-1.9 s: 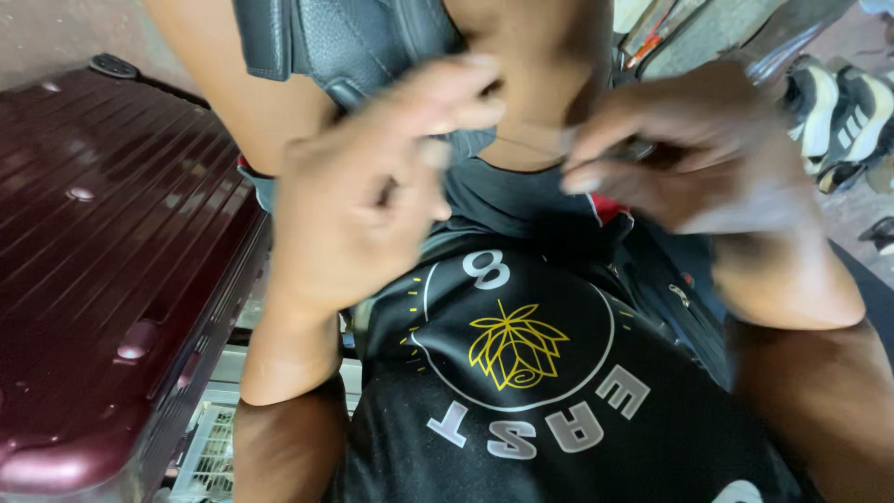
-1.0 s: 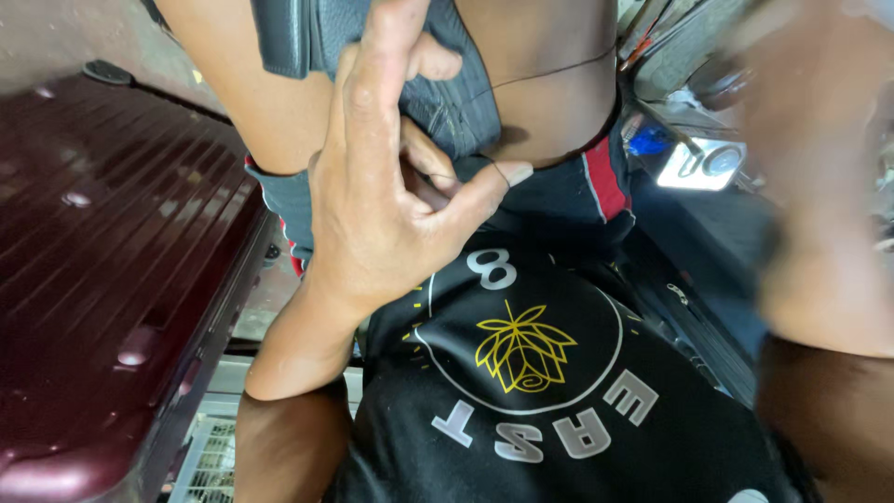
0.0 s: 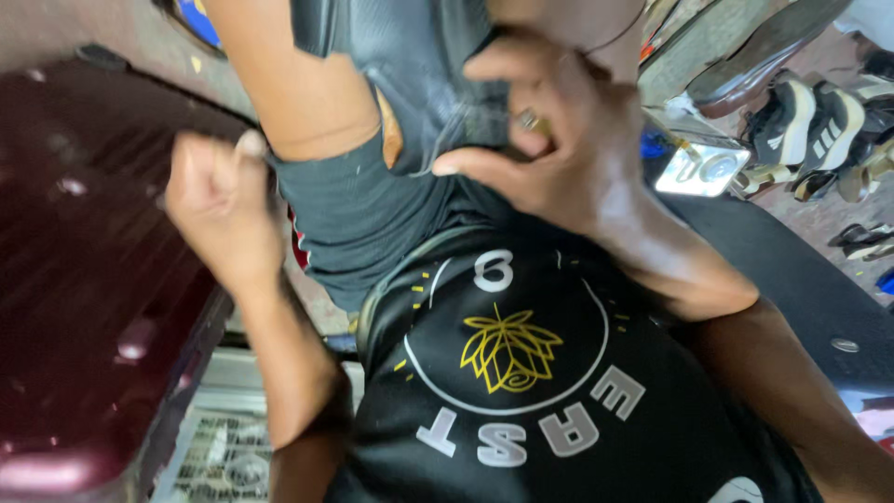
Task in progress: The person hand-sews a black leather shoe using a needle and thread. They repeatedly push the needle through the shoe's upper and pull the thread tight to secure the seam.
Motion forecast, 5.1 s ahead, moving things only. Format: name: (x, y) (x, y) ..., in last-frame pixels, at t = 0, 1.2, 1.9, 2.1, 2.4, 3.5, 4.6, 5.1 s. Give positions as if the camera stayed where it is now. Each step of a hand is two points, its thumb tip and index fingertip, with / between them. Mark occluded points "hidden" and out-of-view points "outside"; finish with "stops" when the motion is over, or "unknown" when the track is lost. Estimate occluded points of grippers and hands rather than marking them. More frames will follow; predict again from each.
black leather shoe: (412, 67) (414, 67) outside outside (416, 13) (444, 43) (451, 26) (443, 39)
wooden-handled sewing awl: (524, 120) hidden (624, 49) (607, 71) (579, 109) (553, 67) (551, 56) (535, 64)
black thread: (328, 137) hidden hidden hidden (604, 12) hidden hidden hidden
left hand: (243, 130)/(233, 177) (399, 135)/(384, 139) (461, 92)/(410, 112) (470, 72)/(435, 111) (446, 90)/(423, 117) (396, 78)/(386, 99) (406, 69)/(423, 78) (441, 108)/(416, 131)
right hand: (448, 161)/(490, 55) (584, 110)/(563, 119) (630, 0)/(580, 21) outside (558, 99)/(541, 72) (528, 70)/(555, 58) (573, 67)/(586, 52) (583, 81)/(584, 77)

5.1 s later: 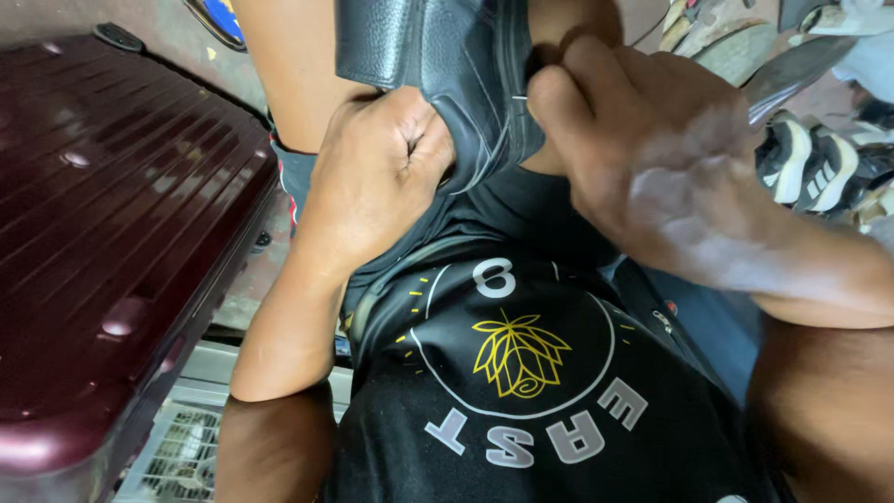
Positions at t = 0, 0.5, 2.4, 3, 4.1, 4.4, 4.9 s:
black leather shoe: (444, 67) (448, 62) (464, 86) (444, 80) (434, 78) (434, 81) (423, 42)
wooden-handled sewing awl: (524, 98) hidden hidden (572, 131) (574, 122) (651, 124) (509, 126)
black thread: hidden (575, 81) (561, 78) (639, 56) (569, 113) (549, 128) (607, 30)
left hand: (437, 128)/(412, 147) (428, 102)/(410, 121) (510, 186)/(444, 28) (430, 133)/(412, 145) (406, 125)/(384, 161) (414, 144)/(389, 151) (432, 140)/(407, 153)
right hand: (567, 117)/(567, 114) (611, 98)/(698, 62) (702, 82)/(710, 34) (488, 190)/(546, 64) (516, 169)/(563, 85) (578, 156)/(604, 131) (448, 109)/(489, 120)

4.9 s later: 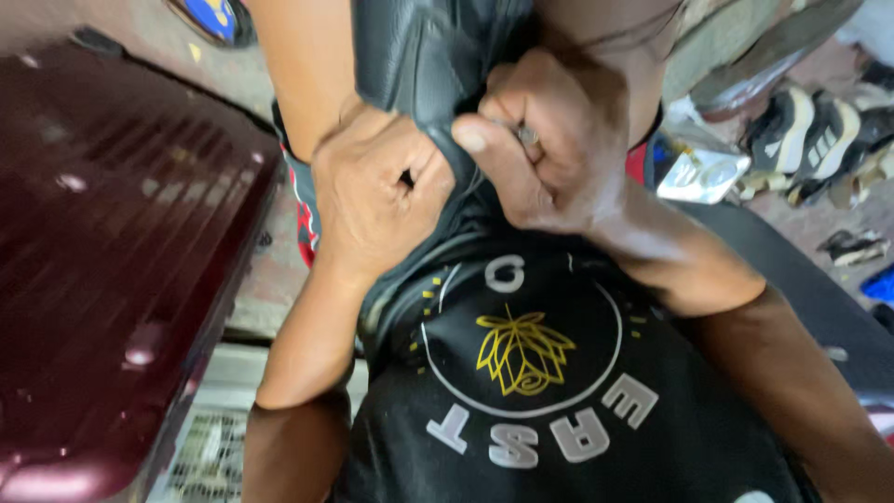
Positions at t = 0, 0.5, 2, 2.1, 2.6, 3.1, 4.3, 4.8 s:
black leather shoe: (436, 53) (439, 70) (505, 86) (512, 93) (494, 93) (453, 88) (448, 74) (450, 71)
wooden-handled sewing awl: (527, 136) (649, 105) (648, 87) (652, 82) (626, 91) (529, 113) (629, 97) (598, 109)
black thread: (622, 34) (568, 120) (359, 139) (348, 143) (452, 154) hidden (592, 112) (572, 112)
left hand: (446, 148)/(422, 164) (456, 126)/(404, 174) (270, 137)/(253, 139) (346, 161)/(302, 135) (362, 153)/(397, 166) (439, 138)/(418, 178) (558, 158)/(558, 125) (564, 149)/(553, 115)
right hand: (466, 122)/(506, 130) (646, 94)/(635, 77) (607, 101)/(613, 97) (617, 96)/(624, 91) (591, 106)/(602, 98) (543, 124)/(575, 124) (642, 127)/(688, 116) (608, 144)/(652, 114)

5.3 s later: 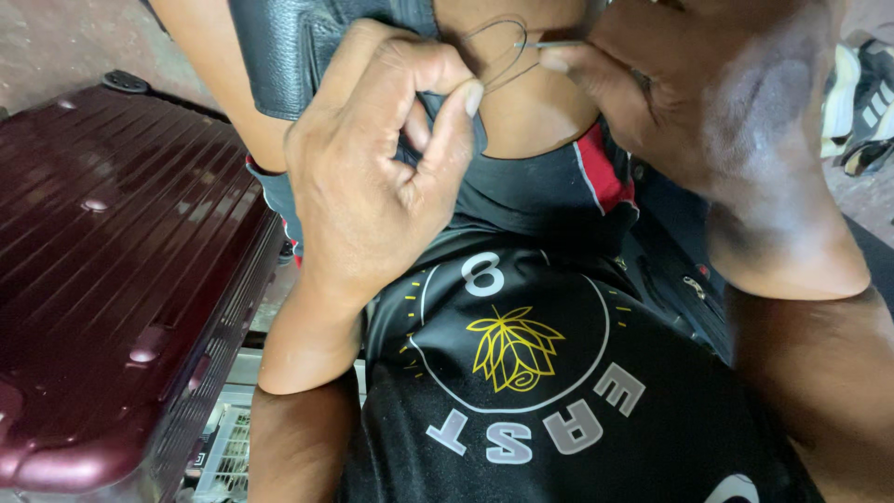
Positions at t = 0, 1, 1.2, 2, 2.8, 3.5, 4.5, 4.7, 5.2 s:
black leather shoe: (314, 42) (303, 54) (311, 45) (327, 39) (325, 49) (384, 85) (385, 59) (398, 72) (405, 71)
wooden-handled sewing awl: (548, 45) hidden hidden (567, 91) (505, 139) hidden (503, 102) (516, 92) (582, 100)
black thread: (503, 53) (517, 68) (516, 72) (507, 110) (424, 155) (497, 61) (333, 144) (313, 121) (510, 55)
left hand: (478, 87)/(455, 85) (466, 100)/(448, 61) (470, 81)/(455, 64) (469, 115)/(464, 99) (491, 163)/(398, 29) (500, 185)/(345, 43) (252, 153)/(243, 207) (254, 140)/(252, 164) (388, 123)/(368, 156)
right hand: (593, 93)/(629, 63) (718, 22)/(720, 36) (561, 83)/(591, 55) (507, 124)/(523, 95) (459, 148)/(472, 115) unknown

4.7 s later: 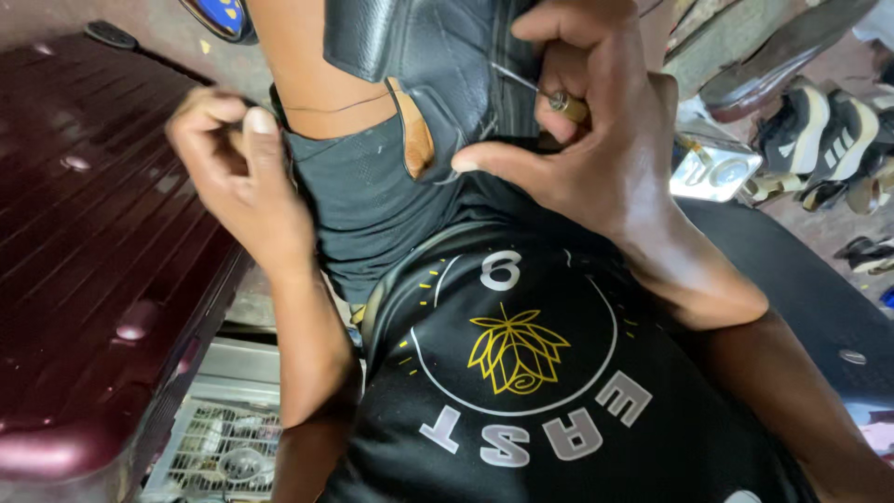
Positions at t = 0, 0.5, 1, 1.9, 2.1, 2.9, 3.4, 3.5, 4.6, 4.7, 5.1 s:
black leather shoe: (440, 67) (439, 67) (434, 69) (438, 57) (432, 59) (443, 65) (449, 57) (455, 63) (454, 49) (446, 55) (442, 58)
wooden-handled sewing awl: (556, 99) (627, 113) (597, 105) (545, 94) (534, 92) (519, 76) (557, 67) (585, 62) (524, 72) (521, 75) hidden
black thread: (335, 108) (562, 62) hidden hidden (600, 26) (599, 27) (387, 117) (368, 125) hidden hidden hidden
left hand: (272, 120)/(267, 145) (415, 117)/(393, 149) (436, 141)/(409, 154) (441, 122)/(416, 147) (435, 105)/(410, 146) (469, 106)/(420, 151) (376, 107)/(357, 132) (317, 122)/(317, 126) (430, 101)/(429, 120) (433, 110)/(425, 132) (430, 117)/(417, 156)
right hand: (467, 156)/(540, 42) (530, 178)/(573, 22) (517, 104)/(550, 102) (707, 53)/(664, 24) (567, 97)/(547, 74) (577, 117)/(550, 79) (537, 72)/(554, 64) (545, 60)/(561, 62) (534, 81)/(559, 77) (523, 81)/(551, 79) (545, 100)/(565, 80)

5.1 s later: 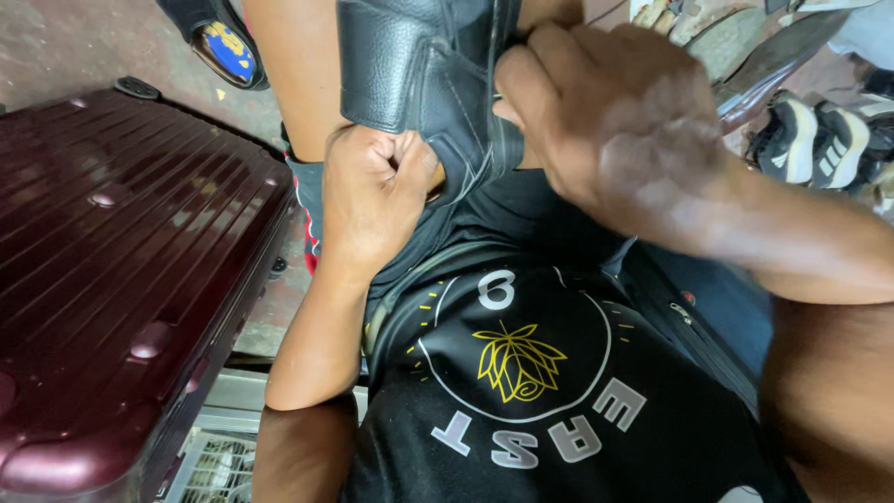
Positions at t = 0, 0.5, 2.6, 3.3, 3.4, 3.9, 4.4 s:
black leather shoe: (433, 84) (428, 84) (401, 65) (426, 87) (424, 97) (426, 87) (415, 102)
black thread: hidden (567, 89) (552, 73) (514, 110) (515, 109) (522, 104) (293, 135)
left hand: (425, 138)/(414, 176) (420, 153)/(411, 138) (542, 205)/(449, 53) (396, 164)/(375, 198) (329, 169)/(312, 223) (390, 165)/(386, 154) (400, 153)/(376, 193)
right hand: (530, 114)/(547, 93) (638, 89)/(694, 62) (683, 92)/(705, 41) (475, 164)/(543, 52) (469, 155)/(535, 44) (507, 172)/(567, 35) (521, 147)/(555, 94)

